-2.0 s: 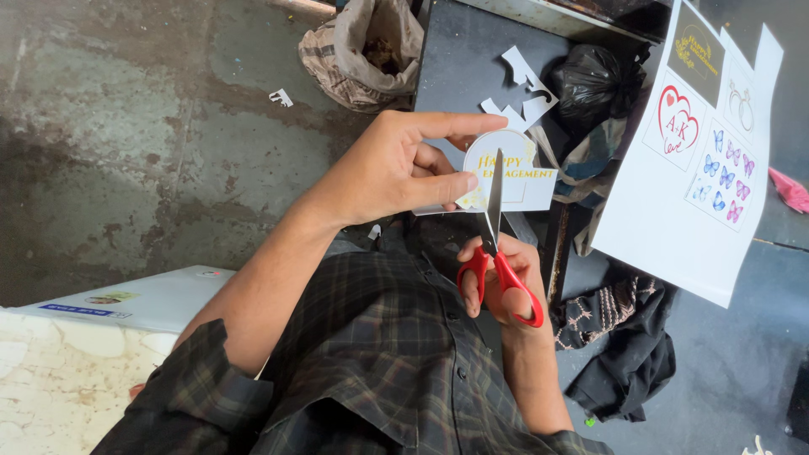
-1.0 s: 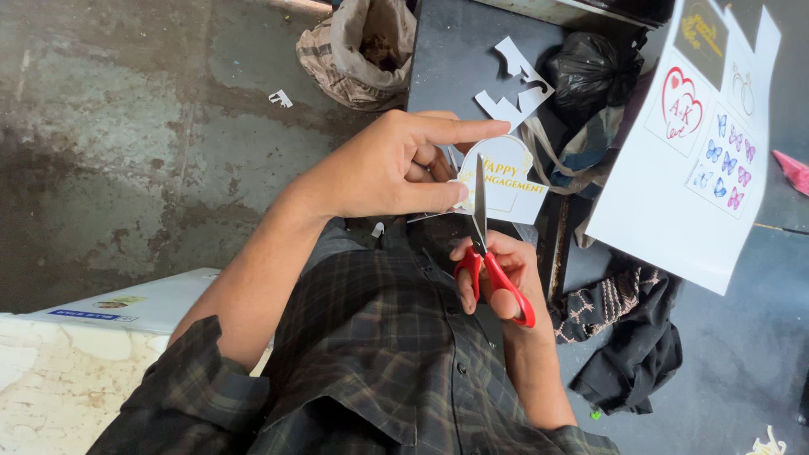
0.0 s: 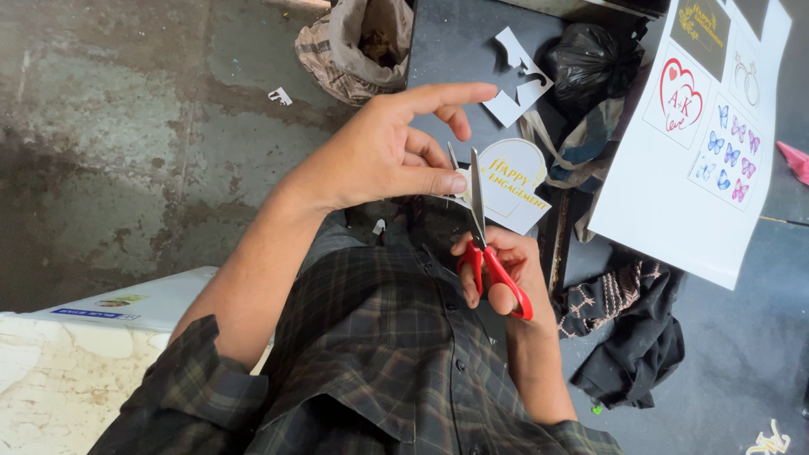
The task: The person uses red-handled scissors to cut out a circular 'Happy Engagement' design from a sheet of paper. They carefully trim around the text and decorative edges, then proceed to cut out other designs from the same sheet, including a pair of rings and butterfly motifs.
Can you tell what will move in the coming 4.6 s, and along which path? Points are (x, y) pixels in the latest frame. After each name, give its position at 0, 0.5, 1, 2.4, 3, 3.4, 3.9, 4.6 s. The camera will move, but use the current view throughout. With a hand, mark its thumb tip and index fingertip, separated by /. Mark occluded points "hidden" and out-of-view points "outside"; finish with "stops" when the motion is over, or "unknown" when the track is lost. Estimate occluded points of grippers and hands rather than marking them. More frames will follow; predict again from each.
red-handled scissors: (480, 243) (492, 235) (492, 230) (522, 205) (494, 219) (491, 222) (494, 217) (487, 219)
'Happy Engagement' paper cutout: (508, 181) (525, 179) (526, 178) (484, 150) (464, 171) (463, 170) (465, 169) (477, 149)
left hand: (456, 188)/(489, 95) (477, 169)/(463, 107) (481, 166)/(475, 156) (473, 184)/(466, 129) (469, 173)/(448, 146) (469, 169)/(443, 147) (472, 172)/(447, 148) (471, 162)/(442, 75)
right hand: (500, 295)/(459, 250) (502, 276)/(469, 241) (504, 277)/(470, 239) (501, 244)/(490, 206) (500, 272)/(463, 230) (497, 274)/(459, 232) (493, 266)/(463, 225) (482, 271)/(459, 226)

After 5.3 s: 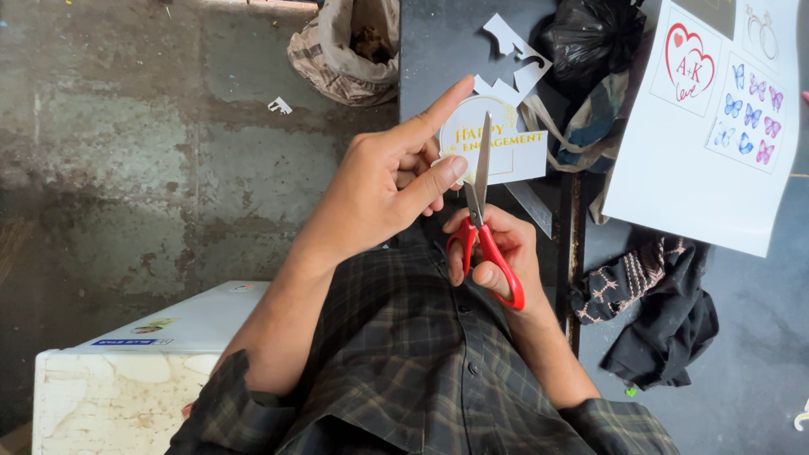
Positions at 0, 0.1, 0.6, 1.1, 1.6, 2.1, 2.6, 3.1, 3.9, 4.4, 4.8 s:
red-handled scissors: (478, 221) (477, 222) (473, 228) (476, 226) (478, 229) (480, 227) (480, 228) (484, 219) (485, 212) (493, 209) (494, 207)
'Happy Engagement' paper cutout: (487, 142) (488, 143) (488, 151) (487, 147) (487, 153) (484, 151) (481, 156) (476, 149) (468, 141) (469, 152) (468, 153)
left hand: (462, 169)/(469, 85) (462, 172)/(473, 86) (456, 174)/(479, 90) (456, 174)/(475, 95) (459, 177)/(480, 96) (460, 178)/(466, 101) (457, 185)/(463, 109) (464, 179)/(447, 110) (461, 178)/(432, 102) (470, 183)/(438, 123) (472, 183)/(435, 130)
right hand: (484, 277)/(451, 227) (484, 279)/(451, 229) (484, 286)/(450, 235) (497, 286)/(451, 237) (503, 289)/(448, 238) (516, 284)/(449, 236) (524, 289)/(452, 242) (507, 280)/(451, 227) (495, 270)/(452, 215) (507, 267)/(456, 209) (506, 264)/(458, 205)

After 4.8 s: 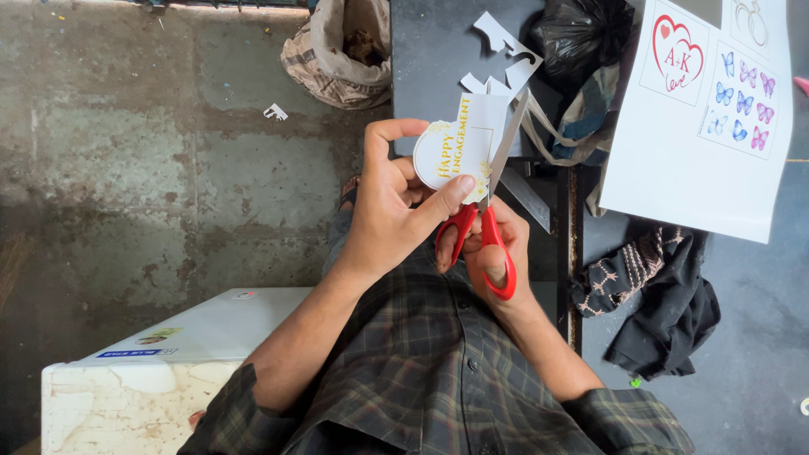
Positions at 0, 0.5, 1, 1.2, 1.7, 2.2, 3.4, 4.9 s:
red-handled scissors: (485, 205) (483, 206) (487, 210) (486, 210) (490, 209) (490, 208) (488, 206) (504, 210)
'Happy Engagement' paper cutout: (458, 152) (456, 149) (457, 153) (456, 154) (458, 159) (460, 162) (458, 158) (408, 130)
left hand: (462, 182)/(425, 129) (455, 180)/(424, 121) (455, 189)/(429, 123) (456, 187)/(425, 126) (460, 193)/(423, 137) (465, 196)/(425, 142) (467, 193)/(421, 141) (394, 156)/(382, 82)
right hand: (497, 262)/(450, 204) (491, 261)/(451, 213) (497, 267)/(458, 215) (494, 266)/(456, 214) (505, 264)/(457, 203) (498, 264)/(457, 201) (485, 259)/(459, 215) (508, 258)/(473, 215)

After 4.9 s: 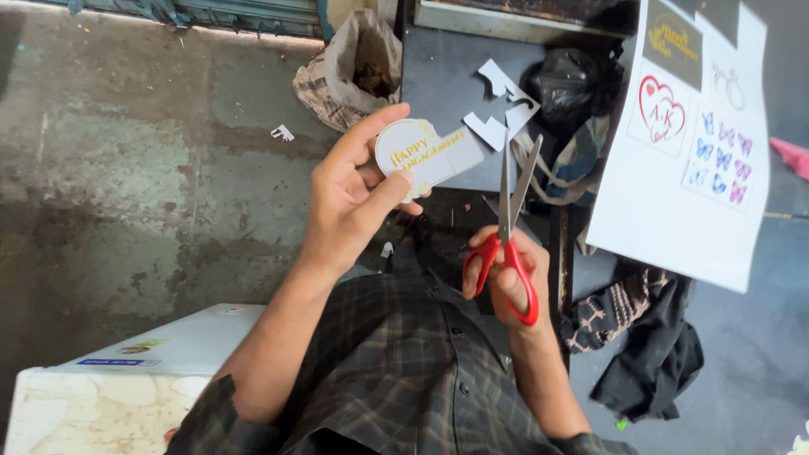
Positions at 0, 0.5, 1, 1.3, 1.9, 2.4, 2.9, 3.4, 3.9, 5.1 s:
red-handled scissors: (506, 235) (477, 250) (480, 244) (476, 244) (475, 243) (480, 247) (482, 247) (487, 247) (489, 248) (495, 250)
'Happy Engagement' paper cutout: (421, 154) (434, 180) (451, 187) (444, 200) (444, 190) (445, 166) (455, 178) (458, 185) (460, 190) (464, 196)
left hand: (407, 177)/(400, 110) (428, 197)/(429, 123) (454, 222)/(443, 142) (455, 235)/(448, 138) (439, 227)/(428, 159) (436, 197)/(440, 190) (446, 206)/(445, 202) (450, 213)/(459, 193) (456, 220)/(467, 201) (465, 224)/(477, 212)
right hand: (508, 280)/(475, 239) (480, 307)/(449, 254) (480, 292)/(453, 250) (477, 292)/(452, 255) (483, 290)/(447, 252) (480, 292)/(452, 250) (482, 297)/(454, 252) (485, 296)/(456, 251) (489, 297)/(458, 250) (510, 304)/(460, 249)

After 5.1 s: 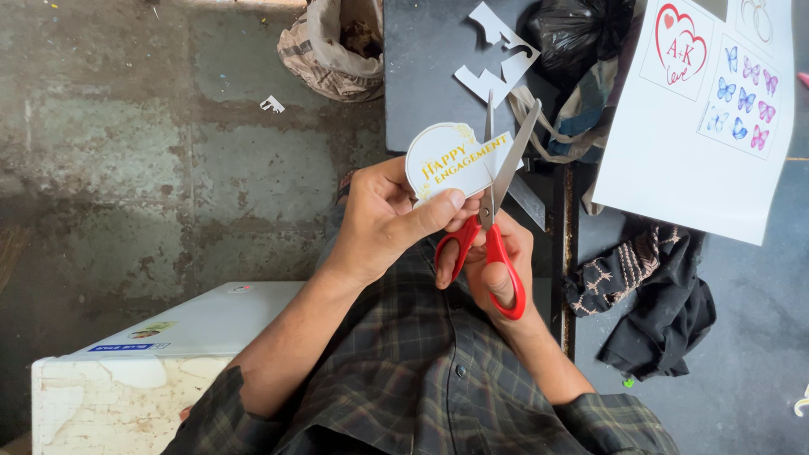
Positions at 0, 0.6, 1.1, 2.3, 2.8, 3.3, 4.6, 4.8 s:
red-handled scissors: (488, 221) (469, 224) (472, 226) (467, 226) (467, 226) (470, 223) (463, 236) (463, 237)
'Happy Engagement' paper cutout: (451, 164) (439, 153) (441, 157) (437, 156) (435, 156) (443, 150) (441, 142) (443, 143)
left hand: (452, 196)/(466, 181) (425, 181)/(434, 159) (432, 190)/(439, 168) (428, 188)/(428, 173) (428, 189)/(430, 172) (434, 179)/(426, 161) (421, 155)/(421, 134) (421, 157)/(422, 135)
right hand: (504, 280)/(452, 221) (471, 283)/(441, 231) (483, 286)/(441, 231) (468, 287)/(441, 235) (463, 289)/(441, 235) (465, 282)/(441, 229) (474, 296)/(442, 246) (476, 299)/(442, 246)

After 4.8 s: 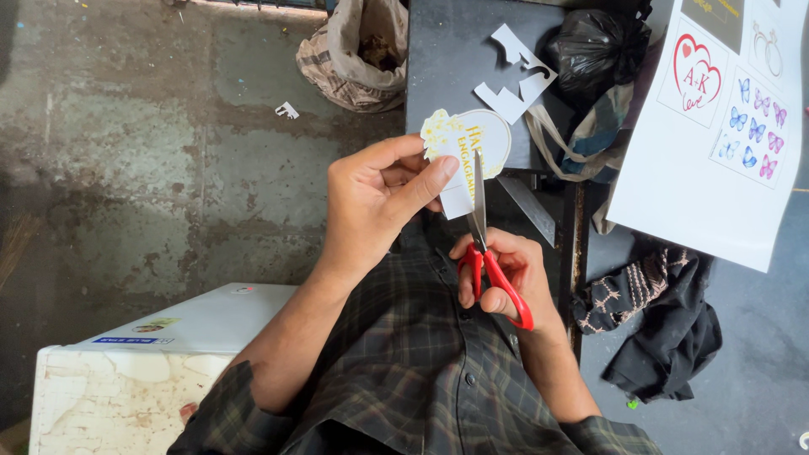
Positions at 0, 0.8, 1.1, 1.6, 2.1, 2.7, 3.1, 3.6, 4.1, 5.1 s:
red-handled scissors: (480, 246) (479, 244) (475, 244) (478, 247) (588, 193) (575, 191) (574, 203) (576, 194) (572, 200) (541, 218)
'Happy Engagement' paper cutout: (466, 154) (465, 154) (462, 154) (454, 152) (459, 166) (468, 197) (468, 203) (465, 209) (468, 217) (431, 190)
left hand: (446, 166)/(446, 146) (445, 167)/(442, 146) (441, 166)/(438, 150) (436, 166)/(437, 148) (454, 187)/(437, 174) (485, 197)/(483, 181) (485, 202)/(480, 188) (486, 207)/(479, 196) (491, 215)/(483, 196) (448, 190)/(449, 173)
right hand: (492, 306)/(458, 255) (485, 303)/(457, 254) (479, 302)/(458, 254) (497, 309)/(455, 257) (521, 214)/(546, 181) (507, 216)/(543, 178) (507, 222)/(543, 188) (510, 225)/(538, 187) (511, 229)/(539, 193) (494, 256)/(513, 215)

